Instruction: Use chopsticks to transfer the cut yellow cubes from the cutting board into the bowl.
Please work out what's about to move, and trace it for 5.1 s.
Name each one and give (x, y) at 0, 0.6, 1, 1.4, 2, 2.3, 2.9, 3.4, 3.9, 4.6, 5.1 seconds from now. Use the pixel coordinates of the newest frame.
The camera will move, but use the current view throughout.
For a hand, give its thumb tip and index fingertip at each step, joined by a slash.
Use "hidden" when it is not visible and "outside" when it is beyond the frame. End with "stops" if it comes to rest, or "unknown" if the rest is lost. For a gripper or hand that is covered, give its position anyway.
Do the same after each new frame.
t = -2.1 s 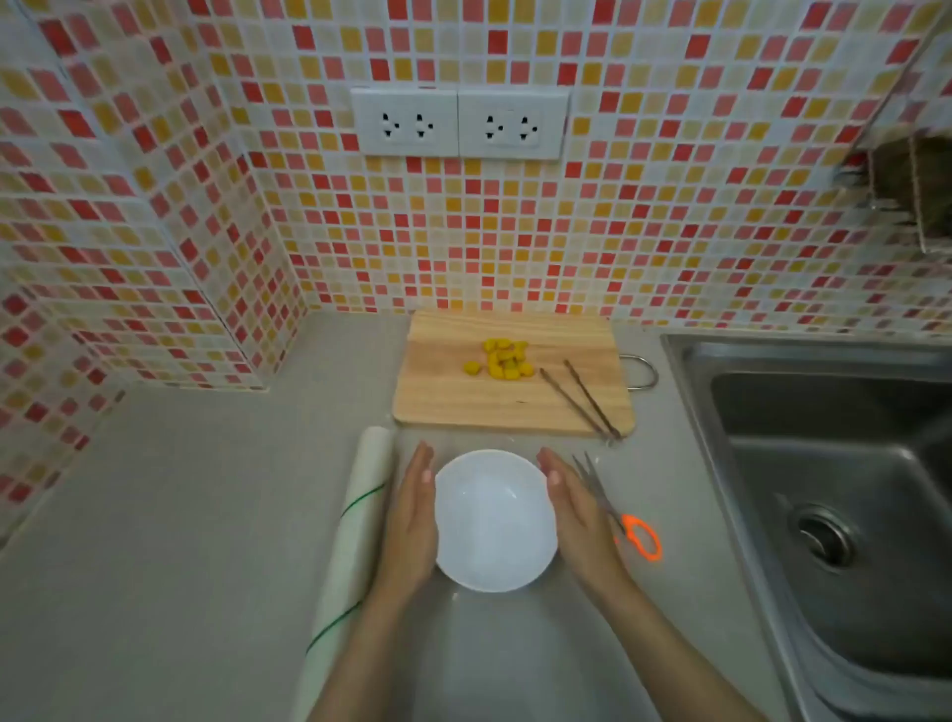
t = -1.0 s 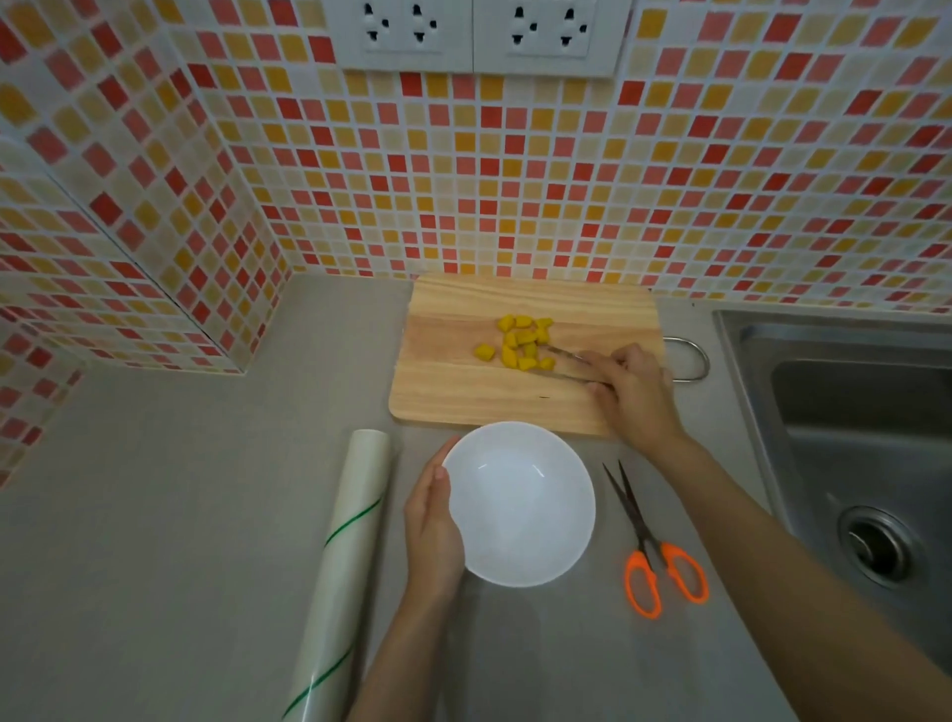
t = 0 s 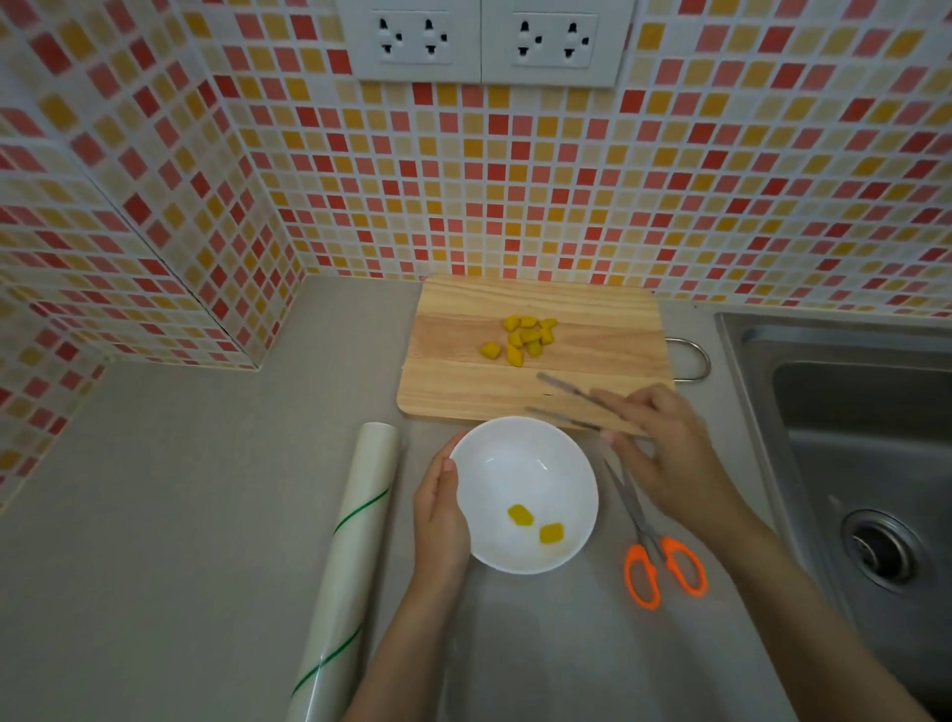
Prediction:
metal tongs: (588, 412) (525, 353) (561, 407) (594, 369) (564, 363) (576, 445) (575, 361) (570, 351) (580, 456) (563, 336) (543, 333)
yellow cube: (491, 350) (491, 346) (513, 389) (498, 528) stops
yellow cube: (515, 356) (515, 356) (515, 356) (515, 356) (542, 344) (523, 422) (496, 475) stops
yellow cube: hidden hidden hidden (527, 348) (531, 333) (540, 429) (527, 491) stops
yellow cube: hidden hidden hidden hidden hidden hidden hidden (543, 333) (511, 466) stops
yellow cube: hidden hidden hidden hidden hidden hidden (545, 336) (554, 341) (550, 443) (553, 470) (553, 470)
right hand: (604, 433)/(593, 391) (539, 364)/(528, 345) (575, 420)/(562, 389) (597, 390)/(602, 355) (572, 370)/(565, 360) (590, 458)/(571, 428) (580, 374)/(582, 356) (578, 361)/(571, 346) (592, 480)/(587, 431) (567, 348)/(569, 329) (552, 342)/(561, 336)

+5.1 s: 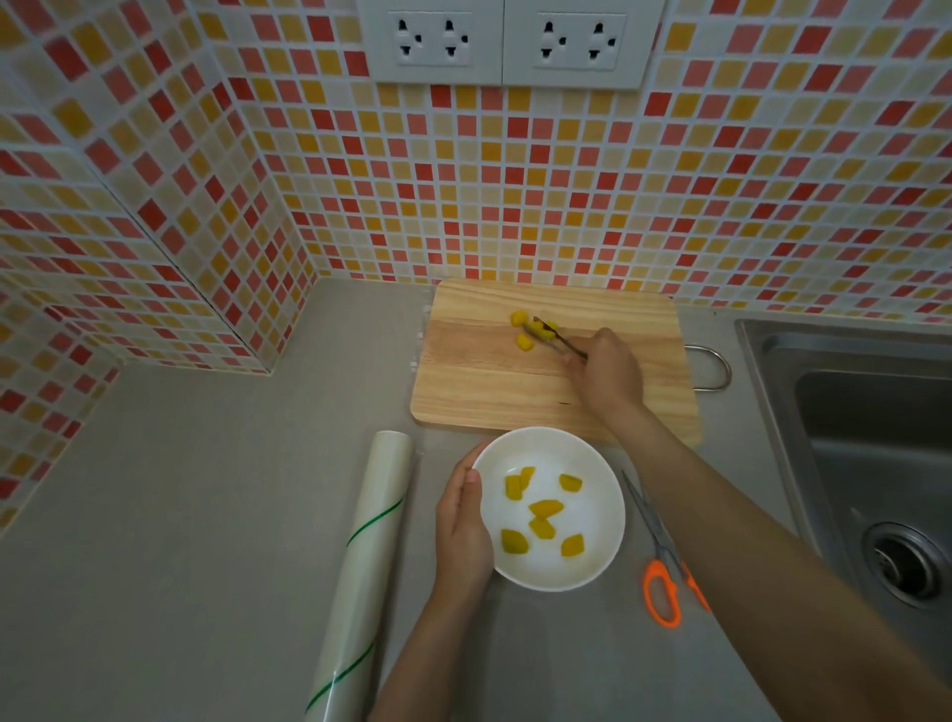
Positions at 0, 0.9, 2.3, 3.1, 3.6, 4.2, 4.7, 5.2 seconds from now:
metal tongs: (559, 341) (616, 420) (634, 461) (565, 370) (603, 530) (566, 327) (554, 344) (614, 480)
yellow cube: (541, 330) (522, 510) stops
yellow cube: (524, 341) (524, 341) (524, 341) (529, 350) (562, 521) (578, 526) stops
yellow cube: (519, 319) (519, 319) (519, 319) (519, 319) (519, 319) (519, 319) (522, 329) (564, 493)
right hand: (568, 349)/(577, 343) (622, 439)/(622, 399) (649, 488)/(642, 442) (579, 380)/(566, 362) (640, 551)/(614, 516) (575, 343)/(576, 317) (567, 351)/(554, 331) (636, 507)/(622, 461)

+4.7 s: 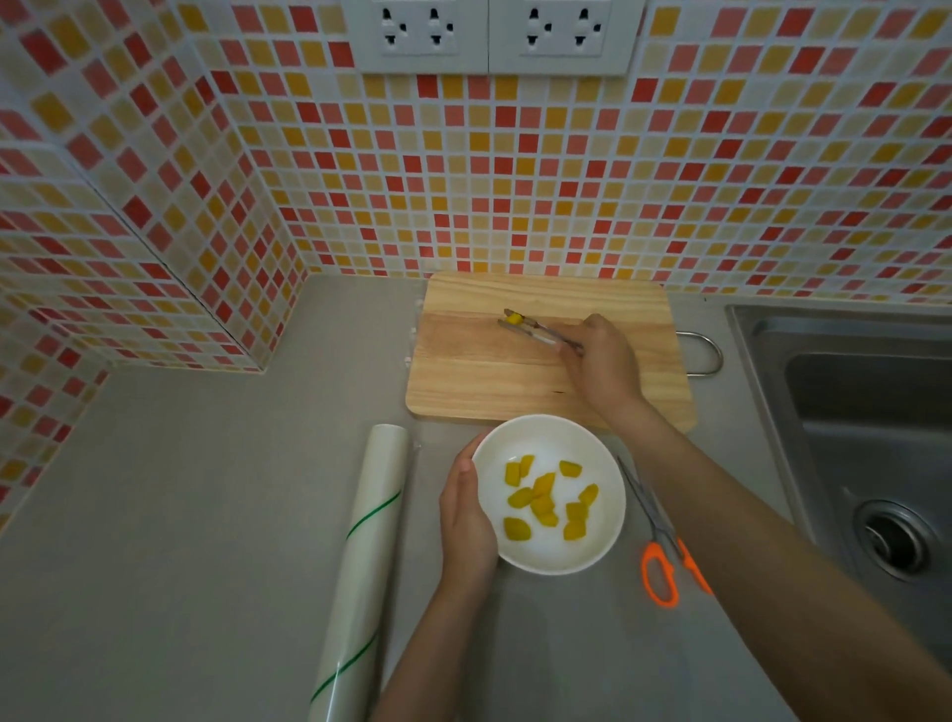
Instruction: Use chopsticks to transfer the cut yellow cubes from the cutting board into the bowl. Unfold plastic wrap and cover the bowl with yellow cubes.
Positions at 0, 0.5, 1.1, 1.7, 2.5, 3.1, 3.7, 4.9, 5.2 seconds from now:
metal tongs: (547, 333) (610, 466) (621, 381) (615, 381) (634, 407) stops
plastic wrap roll with green stripe: (360, 566) (360, 566) (360, 566) (360, 566) (355, 609) (480, 515) (503, 521) (450, 512) (452, 525)
yellow cube: (515, 319) (561, 480) (596, 508) stops
left hand: (466, 455)/(497, 436) (466, 457)/(495, 440) (467, 460)/(493, 439) (476, 449)/(502, 435) (356, 583)/(360, 550) (478, 493)/(472, 410) (511, 489)/(502, 409) (456, 461)/(412, 384) (468, 483)/(437, 391)
right hand: (561, 340)/(547, 320) (632, 491)/(618, 446) (620, 395)/(630, 373) (612, 386)/(659, 344) (382, 596)/(348, 613) (514, 455)/(509, 457) (546, 454)/(527, 470) (516, 493)/(517, 517) (504, 435)/(481, 473)

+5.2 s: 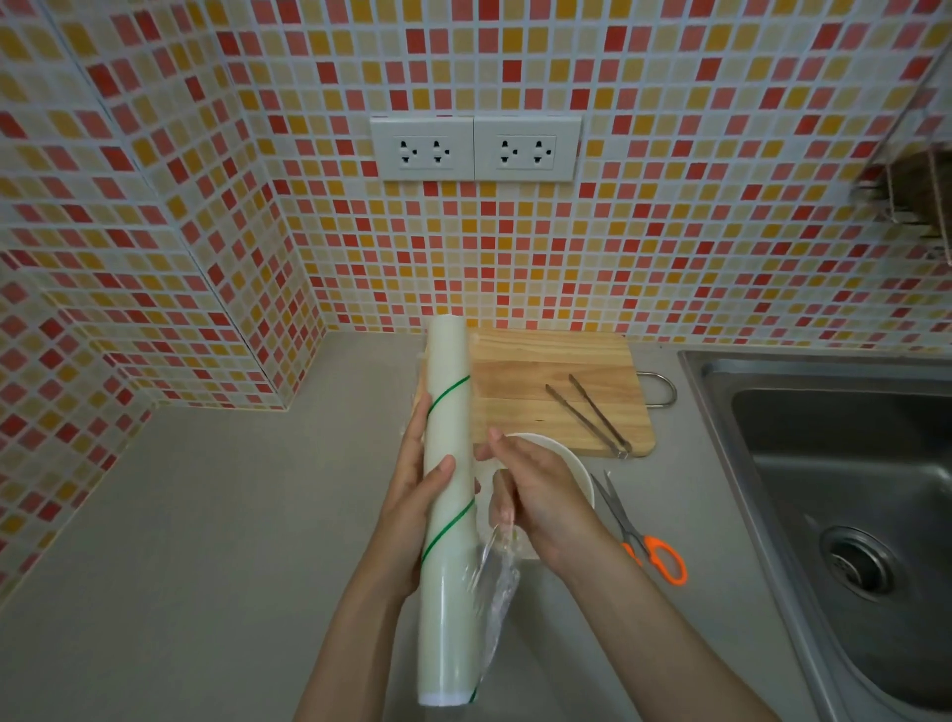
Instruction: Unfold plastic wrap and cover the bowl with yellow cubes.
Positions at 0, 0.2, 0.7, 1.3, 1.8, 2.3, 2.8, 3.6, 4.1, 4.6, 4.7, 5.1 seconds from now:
plastic wrap roll with green stripe: (449, 503) (443, 508) (442, 503) (444, 515) (457, 516) (458, 517) (450, 512) (433, 516) (439, 521) stops
clear plastic wrap sheet: (498, 558) (477, 520) (483, 516) (494, 516) (521, 518) (534, 515) (534, 511) (526, 513) stops
left hand: (462, 459)/(438, 393) (455, 467)/(435, 400) (436, 449)/(436, 400) (458, 476)/(427, 411) (494, 474)/(440, 393) (460, 436)/(466, 394) (478, 465)/(439, 395) (442, 451)/(452, 409) (453, 467)/(458, 427) stops
right hand: (488, 425)/(472, 456) (472, 426)/(469, 447) (490, 419)/(492, 429) (521, 405)/(506, 418) (562, 397)/(554, 417) (602, 413)/(596, 427) (614, 423)/(607, 434) (616, 440)/(611, 446) (599, 455)/(599, 464) (570, 467)/(553, 455) (563, 468)/(545, 461) (580, 444)/(568, 437)

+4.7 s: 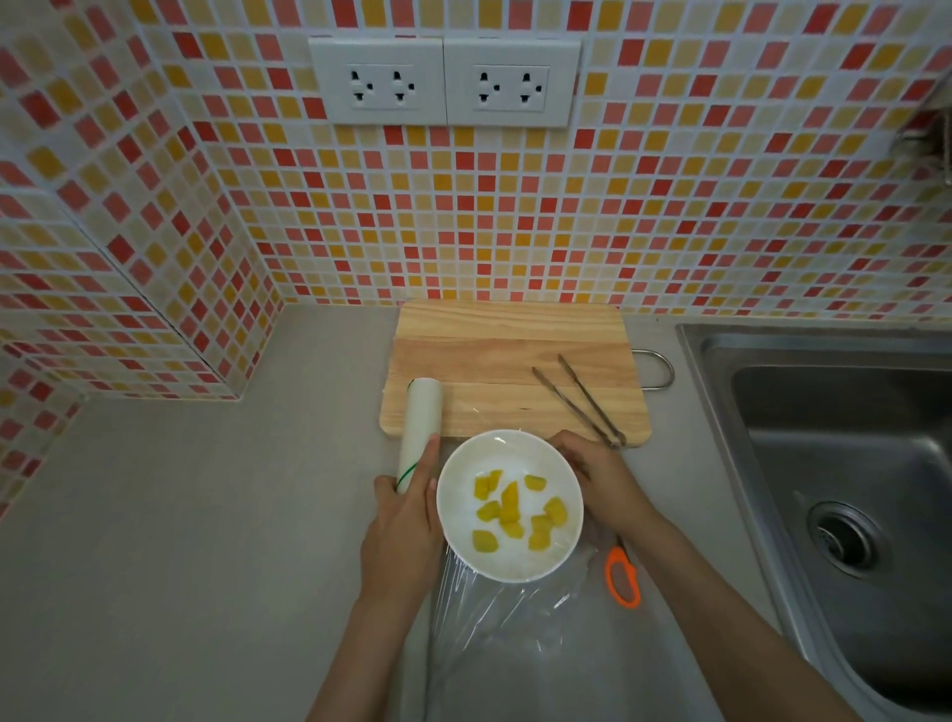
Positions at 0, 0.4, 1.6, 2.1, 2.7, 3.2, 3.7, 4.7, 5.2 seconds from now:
plastic wrap roll with green stripe: (415, 542) (415, 541) (410, 546) (412, 546) (412, 545) (410, 545) (390, 541) (363, 546) (362, 542)
clear plastic wrap sheet: (510, 529) (512, 528) (512, 527) (507, 524) (509, 524) (501, 525) (487, 521) (478, 522) (477, 517)
left hand: (440, 478)/(438, 431) (432, 475)/(433, 429) (425, 481)/(422, 436) (433, 480)/(426, 437) (429, 479)/(424, 435) (425, 478)/(423, 434) (413, 498)/(373, 436) (380, 486)/(352, 439) (370, 486)/(348, 445)
right hand: (552, 466)/(532, 459) (571, 439)/(557, 430) (625, 414)/(584, 407) (608, 486)/(605, 450) (588, 421)/(595, 394) (516, 587)/(523, 421) (509, 583)/(523, 421) (508, 584)/(518, 419) (629, 555)/(636, 542)

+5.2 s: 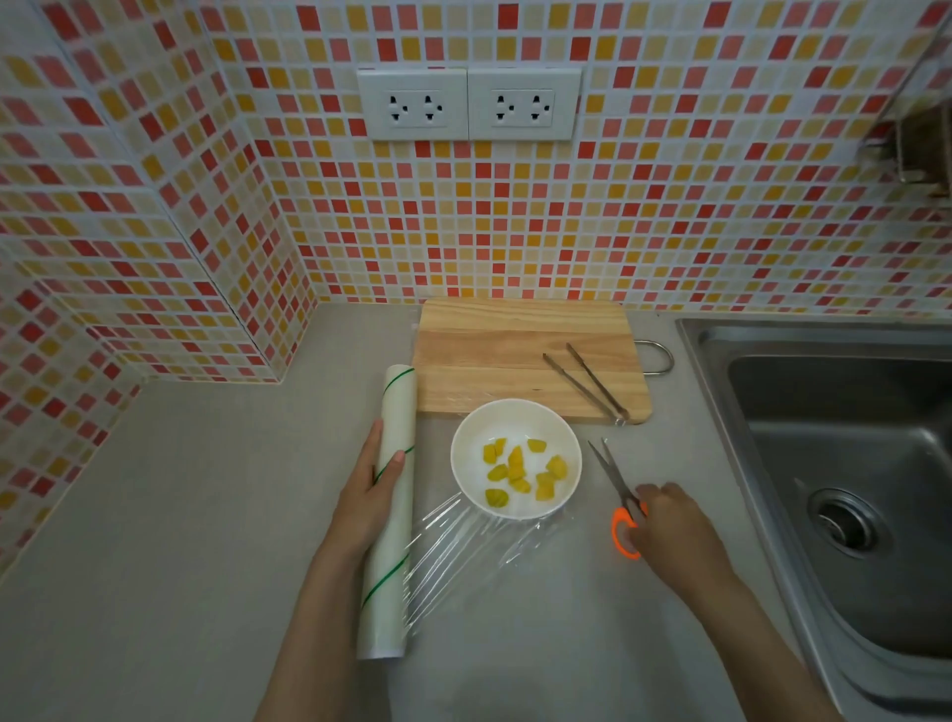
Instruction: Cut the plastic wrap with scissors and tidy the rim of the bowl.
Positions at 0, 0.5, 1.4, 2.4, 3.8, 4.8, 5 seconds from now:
plastic wrap roll with green stripe: (391, 500) (392, 499) (390, 501) (389, 504) (362, 507) (319, 516) (312, 520)
orange-handled scissors: (629, 499) (650, 589) (408, 634) (358, 574) (321, 487) (300, 405) (305, 398)
clear plastic wrap sheet: (494, 481) (489, 490) (483, 487) (478, 478) (460, 464) (424, 467) (424, 467)
left hand: (400, 450)/(379, 416) (387, 451)/(376, 421) (381, 454)/(373, 422) (377, 454)/(371, 422) (346, 455)/(342, 423) (308, 457)/(299, 418) (306, 461)/(297, 420)
right hand: (632, 513)/(639, 504) (667, 627)/(653, 585) (413, 631)/(442, 633) (379, 558)/(408, 586) (356, 443)/(375, 491) (346, 370)/(348, 426) (349, 363)/(352, 412)

